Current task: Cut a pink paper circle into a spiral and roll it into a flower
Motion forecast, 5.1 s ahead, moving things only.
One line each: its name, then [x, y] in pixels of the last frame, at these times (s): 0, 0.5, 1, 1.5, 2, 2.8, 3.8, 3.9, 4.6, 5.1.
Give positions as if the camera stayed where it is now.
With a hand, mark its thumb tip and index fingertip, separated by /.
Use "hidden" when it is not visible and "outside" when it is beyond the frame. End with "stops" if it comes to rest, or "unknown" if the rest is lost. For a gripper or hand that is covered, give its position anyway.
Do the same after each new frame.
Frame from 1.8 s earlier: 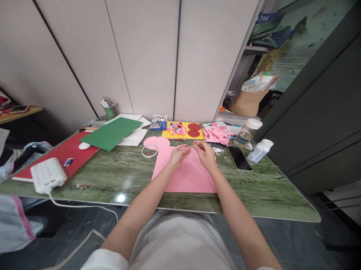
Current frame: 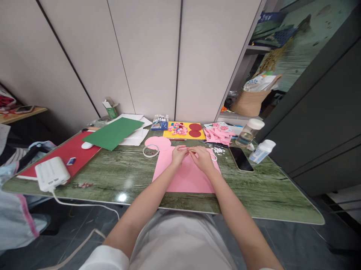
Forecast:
right hand: [191, 152]/[189, 152] [189, 152]/[191, 155] [189, 153]/[188, 148] [190, 151]/[189, 152] [192, 150]/[195, 155] [190, 151]/[191, 154] [194, 151]/[195, 147] stops

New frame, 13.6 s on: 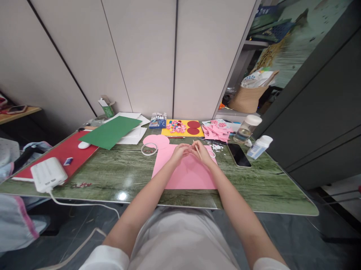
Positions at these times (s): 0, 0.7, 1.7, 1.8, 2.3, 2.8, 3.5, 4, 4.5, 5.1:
right hand: [191, 150]/[193, 147] [193, 147]/[194, 146] stops

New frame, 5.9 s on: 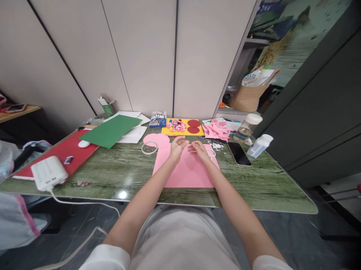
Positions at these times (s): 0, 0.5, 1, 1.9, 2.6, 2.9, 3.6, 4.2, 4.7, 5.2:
small rolled pink paper flower: [186, 143] [187, 143] [186, 143] [188, 144] [180, 140] [178, 114] hidden hidden hidden hidden
thin wooden stick: [192, 151] [192, 152] [192, 152] [192, 152] [198, 148] [201, 146] [224, 161] hidden hidden hidden
left hand: [189, 142]/[184, 139] [190, 142]/[187, 140] [189, 143]/[185, 138] [191, 145]/[188, 140] [182, 135]/[181, 134] [180, 115]/[179, 114] [160, 139]/[159, 137] [141, 158]/[144, 155] unknown
right hand: [193, 143]/[193, 145] [193, 143]/[193, 145] [193, 143]/[192, 145] [192, 144]/[192, 146] [198, 141]/[198, 142] [201, 139]/[201, 141] [220, 151]/[220, 151] [208, 151]/[209, 149] [207, 155]/[208, 153] unknown

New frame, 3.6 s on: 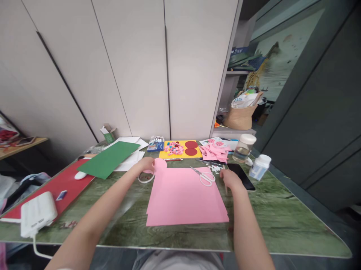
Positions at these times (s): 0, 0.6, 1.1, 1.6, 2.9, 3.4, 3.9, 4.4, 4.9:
white-handled scissors: [203, 177] [201, 176] [202, 177] hidden [195, 177] [198, 179] stops
white tape roll: [146, 176] [141, 179] [136, 183] stops
pink paper circle: [155, 164] [155, 164] [155, 165] [155, 165] [182, 137] [185, 139] [185, 143] stops
left hand: [157, 165]/[156, 163] [138, 187]/[141, 185] unknown
right hand: [220, 175]/[220, 175] [208, 175]/[208, 172] [207, 180]/[208, 177] unknown

